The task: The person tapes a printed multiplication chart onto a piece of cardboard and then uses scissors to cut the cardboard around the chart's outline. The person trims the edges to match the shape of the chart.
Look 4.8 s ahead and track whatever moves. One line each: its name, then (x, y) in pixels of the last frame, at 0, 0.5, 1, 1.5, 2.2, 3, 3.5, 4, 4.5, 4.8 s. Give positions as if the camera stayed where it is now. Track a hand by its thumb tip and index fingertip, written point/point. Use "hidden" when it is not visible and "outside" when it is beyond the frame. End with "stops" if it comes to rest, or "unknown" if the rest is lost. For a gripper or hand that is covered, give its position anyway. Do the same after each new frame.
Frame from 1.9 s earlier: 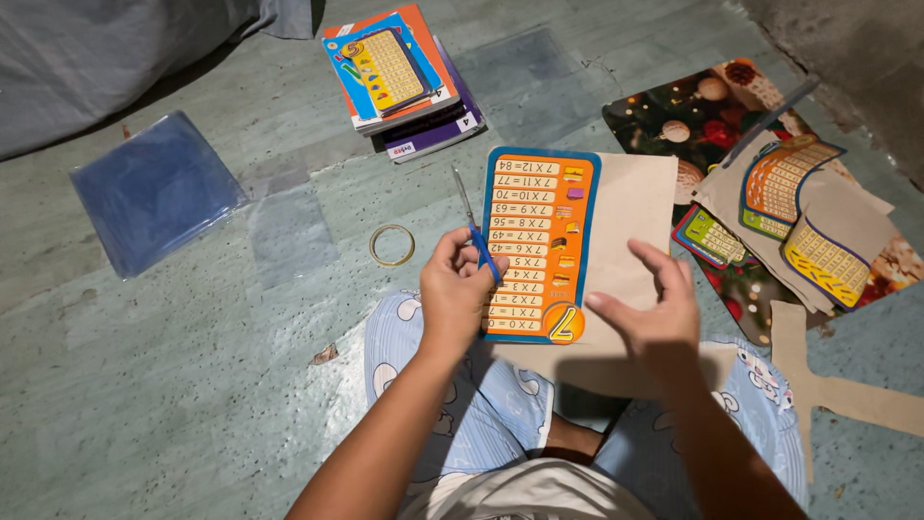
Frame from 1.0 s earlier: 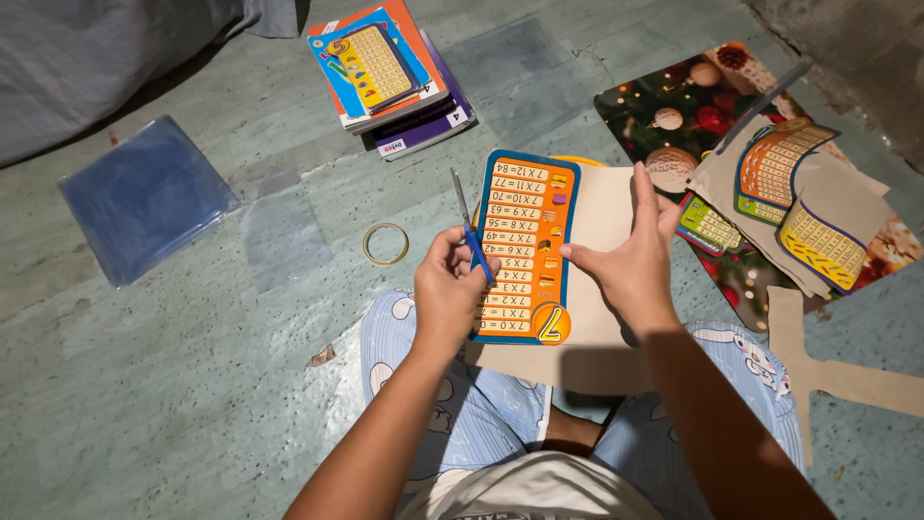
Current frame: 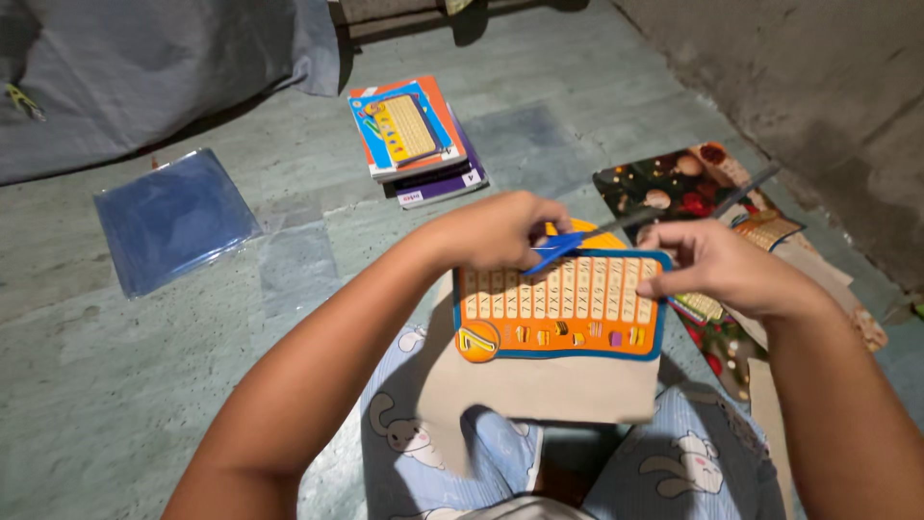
blue-handled scissors: (573, 241) (684, 260) (663, 166) (507, 319) (523, 342) (524, 385) stops
orange 7 times multiplication chart: (560, 305) (616, 308) (596, 272) (616, 260) (661, 264) (649, 264) stops
beige cardboard sheet: (534, 383) (517, 303) (501, 251) (554, 186) (609, 176) (574, 199) stops
left hand: (539, 270)/(560, 245) (625, 244)/(671, 235) (626, 195)/(643, 125) (521, 352)/(511, 326) (532, 388)/(516, 353) (508, 429)/(513, 401) (505, 431)/(515, 399) (509, 429)/(513, 398) (510, 432)/(516, 406) (509, 430)/(518, 411)
right hand: (637, 292)/(634, 272) (620, 305)/(614, 277) (604, 287)/(595, 275) (597, 286)/(605, 257) (625, 294)/(623, 271) (625, 307)/(625, 281) stops

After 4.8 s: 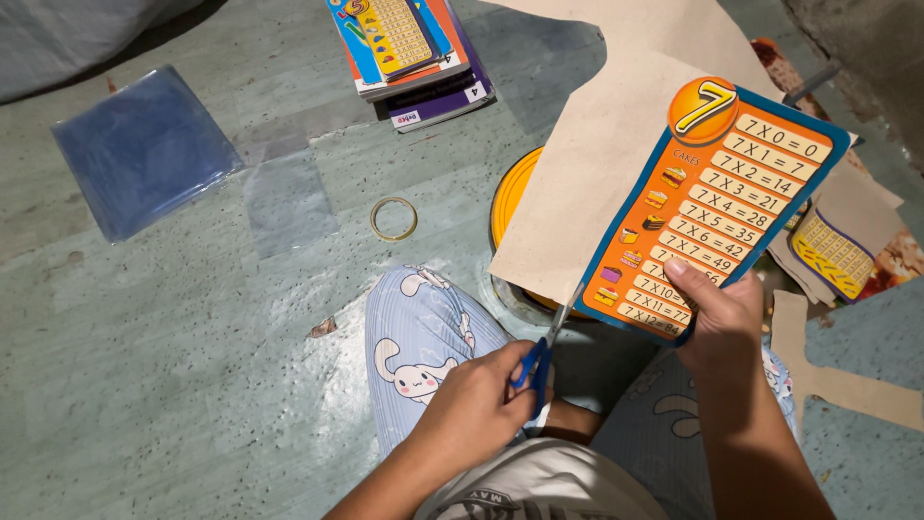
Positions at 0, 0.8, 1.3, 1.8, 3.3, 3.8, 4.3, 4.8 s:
blue-handled scissors: (547, 344) (544, 355) (540, 351) (536, 345) (527, 352) (525, 358) (527, 354) (521, 371)
orange 7 times multiplication chart: (707, 211) (697, 224) (691, 223) (673, 230) (666, 245) (665, 249) (665, 249) (638, 278)
beige cardboard sheet: (621, 127) (607, 132) (602, 133) (582, 141) (583, 151) (579, 153) (582, 156) (551, 210)
left hand: (530, 390)/(539, 369) (534, 387)/(539, 378) (524, 378)/(533, 348) (534, 376)/(532, 345) (524, 371)/(524, 347) (531, 370)/(523, 356) (528, 360)/(514, 361) (522, 380)/(506, 383)
right hand: (677, 262)/(675, 224) (669, 271)/(664, 238) (661, 272)/(657, 237) (647, 281)/(644, 249) (639, 295)/(639, 261) (636, 298)/(640, 267) (636, 300)/(639, 266) (649, 278)/(643, 244)

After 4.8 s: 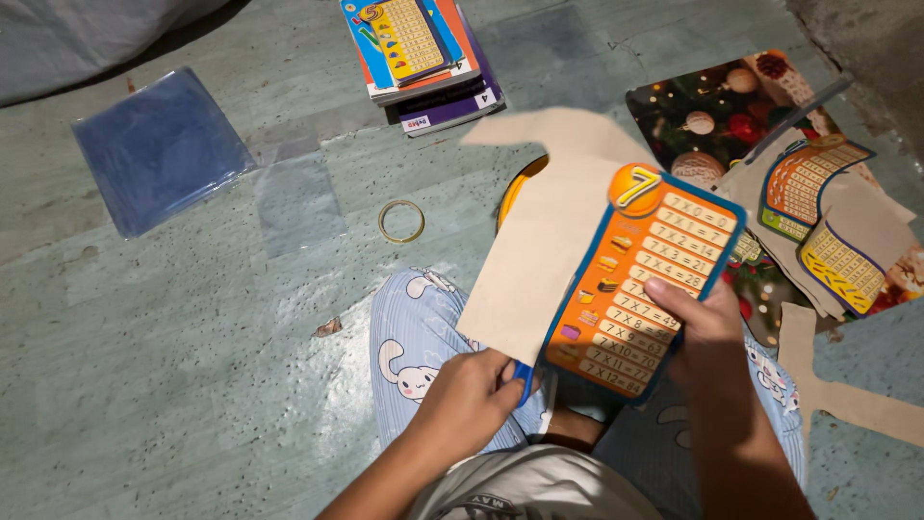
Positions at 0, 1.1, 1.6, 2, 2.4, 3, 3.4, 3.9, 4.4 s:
blue-handled scissors: (524, 376) (514, 418) (515, 415) (522, 413) (526, 410) (529, 406) (529, 403) (530, 399) (530, 394)
orange 7 times multiplication chart: (642, 285) (608, 349) (607, 344) (608, 343) (608, 344) (605, 346) (608, 347) (602, 356) (596, 359)
beige cardboard sheet: (556, 217) (542, 263) (545, 261) (544, 260) (544, 261) (542, 262) (544, 264) (535, 270) (530, 270)
left hand: (525, 384)/(510, 386) (511, 424)/(493, 423) (514, 419)/(497, 423) (516, 414)/(512, 398) (519, 405)/(526, 371) (529, 395)/(524, 346) (538, 391)/(534, 341) (539, 393)/(532, 342) (537, 390)/(523, 339)
right hand: (653, 284)/(647, 251) (603, 344)/(610, 322) (606, 338)/(620, 315) (605, 338)/(617, 315) (605, 337)/(618, 312) (603, 342)/(615, 318) (604, 343)/(615, 321) (595, 351)/(601, 333) (591, 353)/(596, 338)

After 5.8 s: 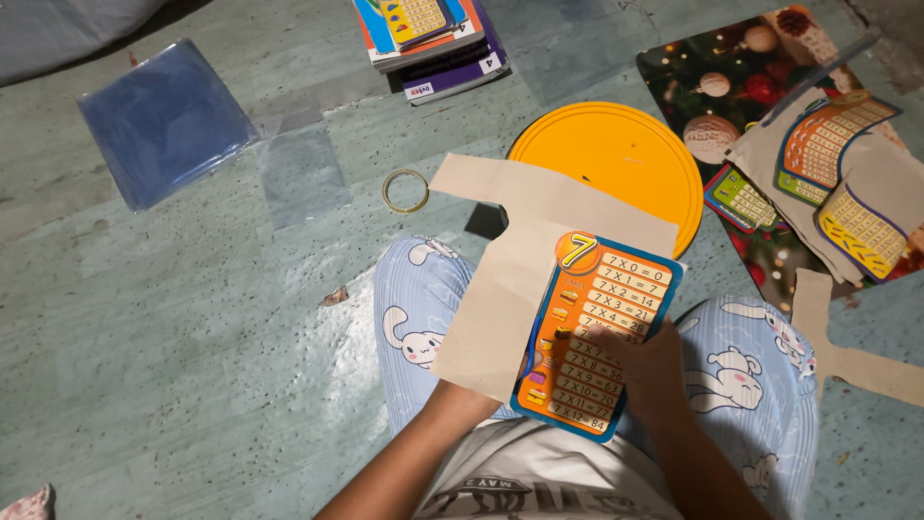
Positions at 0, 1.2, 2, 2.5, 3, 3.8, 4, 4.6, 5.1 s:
blue-handled scissors: (528, 357) hidden (543, 309) (544, 299) (542, 296) (534, 309) (536, 313) stops
beige cardboard sheet: (528, 248) (567, 235) (563, 228) (564, 220) (564, 216) (563, 220) (560, 223) stops
left hand: (532, 351)/(529, 320) (496, 350)/(498, 329) (522, 342)/(525, 311) (526, 342)/(521, 308) (519, 331)/(516, 306) (518, 328)/(525, 298) (514, 336)/(525, 296) (511, 327)/(517, 305) (515, 330)/(522, 306)
right hand: (590, 331)/(597, 312) (647, 292)/(624, 233) (611, 285)/(587, 236) (603, 285)/(586, 226) (603, 281)/(588, 218) (607, 286)/(589, 220) (607, 288)/(588, 225) (609, 293)/(588, 227) (607, 296)/(586, 224)

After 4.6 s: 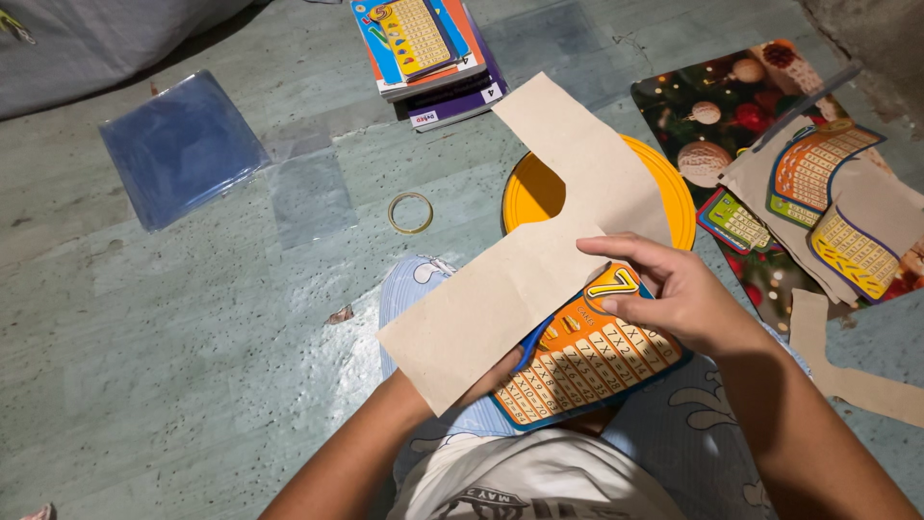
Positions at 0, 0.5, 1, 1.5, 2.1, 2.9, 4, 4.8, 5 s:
blue-handled scissors: (534, 337) (535, 336) (525, 345) hidden hidden (474, 256) (464, 214) (446, 195) (509, 305)
orange 7 times multiplication chart: (589, 354) (584, 358) (581, 361) (587, 372) (588, 364) (552, 209) (515, 214) (581, 152) (580, 139)
beige cardboard sheet: (556, 250) (557, 249) (557, 250) (552, 259) (556, 251) (666, 139) (593, 272) (592, 308) (600, 310)
left hand: (513, 344)/(519, 323) (517, 347)/(523, 324) (506, 341)/(517, 316) (488, 336)/(496, 314) (483, 341)/(497, 304) (497, 265)/(476, 249) (456, 245)/(455, 211) (452, 242)/(430, 200) (479, 342)/(492, 317)
right hand: (606, 310)/(584, 248) (604, 313)/(583, 245) (604, 313)/(583, 246) (608, 317)/(581, 248) (612, 307)/(589, 248) (627, 221)/(667, 162) (619, 262)/(627, 237) (588, 264)/(576, 234) (596, 256)/(579, 221)

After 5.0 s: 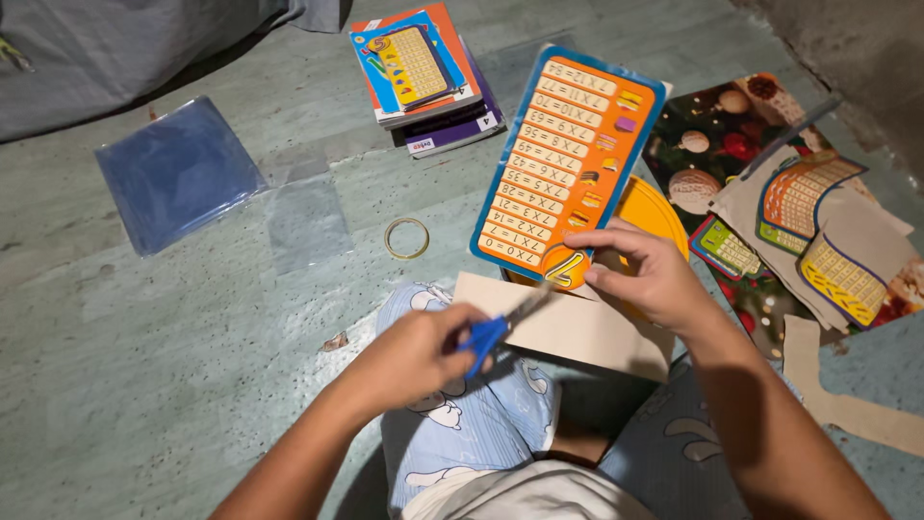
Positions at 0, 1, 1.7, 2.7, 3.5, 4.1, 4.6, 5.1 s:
blue-handled scissors: (502, 325) (524, 331) (519, 333) (524, 327) (534, 319) (524, 311) (503, 255) (522, 231)
orange 7 times multiplication chart: (569, 165) (553, 186) (550, 202) (546, 189) (540, 187) (584, 162) (640, 183) (641, 231)
beige cardboard sheet: (592, 329) (619, 352) (617, 357) (613, 355) (604, 349) (574, 345) stops
left hand: (474, 362)/(486, 336) (481, 360)/(492, 331) (478, 365)/(493, 334) (490, 358)/(500, 334) (504, 353)/(510, 322) (496, 346)/(501, 315) (528, 285)/(514, 259) (547, 261)/(527, 232)
right hand: (586, 277)/(570, 243) (599, 302)/(567, 255) (594, 328)/(562, 250) (580, 321)/(558, 237) (573, 311)/(553, 226) (607, 273)/(588, 202) (597, 254)/(611, 225) (587, 281)/(588, 257)

